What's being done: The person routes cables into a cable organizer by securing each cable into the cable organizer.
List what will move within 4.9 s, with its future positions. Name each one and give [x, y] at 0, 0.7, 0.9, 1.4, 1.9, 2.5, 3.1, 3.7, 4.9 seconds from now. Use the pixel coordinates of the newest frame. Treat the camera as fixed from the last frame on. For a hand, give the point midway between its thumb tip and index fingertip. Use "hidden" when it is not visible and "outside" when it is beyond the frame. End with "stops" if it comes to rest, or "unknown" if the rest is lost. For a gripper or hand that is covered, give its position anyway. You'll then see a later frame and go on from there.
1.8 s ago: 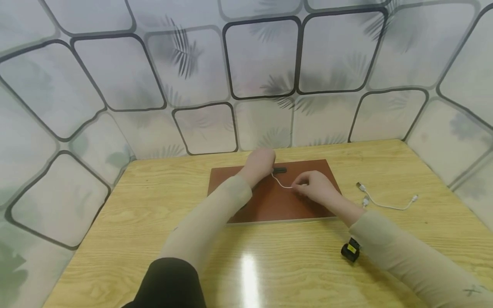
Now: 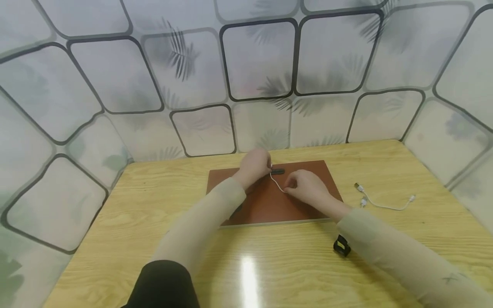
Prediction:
left hand: [269, 169] [267, 170] [267, 169] [268, 166] [276, 170] [294, 175] [308, 180] [319, 186] [345, 200]
right hand: [286, 190] [285, 190] [286, 190] [293, 187] [299, 184] [307, 185] [318, 187] [332, 191] [363, 204]

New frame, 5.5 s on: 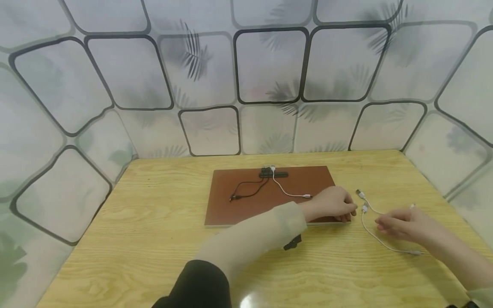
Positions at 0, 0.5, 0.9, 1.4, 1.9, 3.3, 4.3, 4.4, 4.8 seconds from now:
white USB cable: [378, 240] [378, 240] [378, 240] [378, 240] [376, 242] [373, 231] [370, 227] stops
left hand: [355, 211] [356, 214] [357, 214] [362, 217] [362, 219] [358, 214] [352, 204] stops

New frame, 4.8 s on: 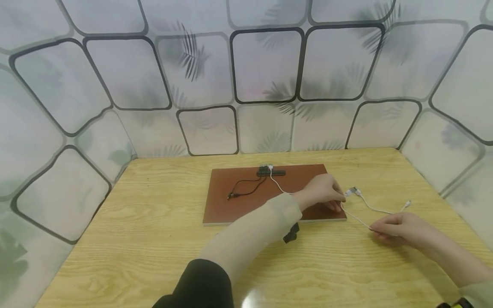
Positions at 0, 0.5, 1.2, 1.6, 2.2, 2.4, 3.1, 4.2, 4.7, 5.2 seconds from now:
white USB cable: [361, 222] [357, 219] [347, 215] [341, 212] [334, 206] [332, 204] [326, 198] [317, 191] [311, 190] [308, 188]
left hand: [345, 200] [340, 198] [330, 196] [323, 194] [316, 191] [314, 189] [307, 183] [297, 179] [292, 178] [289, 176]
right hand: [370, 229] [367, 228] [358, 226] [351, 223] [345, 217] [343, 215] [337, 207] [327, 197] [321, 195] [318, 193]

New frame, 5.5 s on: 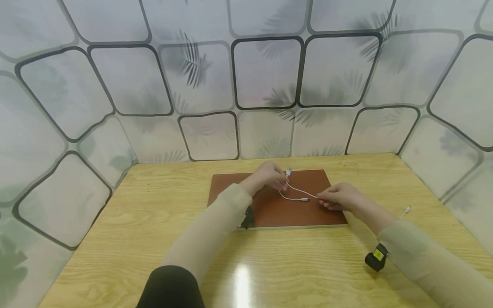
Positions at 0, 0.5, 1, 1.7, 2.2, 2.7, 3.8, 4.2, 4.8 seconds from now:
white USB cable: [306, 192] [301, 192] [297, 191] [294, 189] stops
left hand: [288, 181] [285, 181] [282, 179] [278, 175] stops
right hand: [316, 197] [311, 196] [308, 195] [302, 193] stops

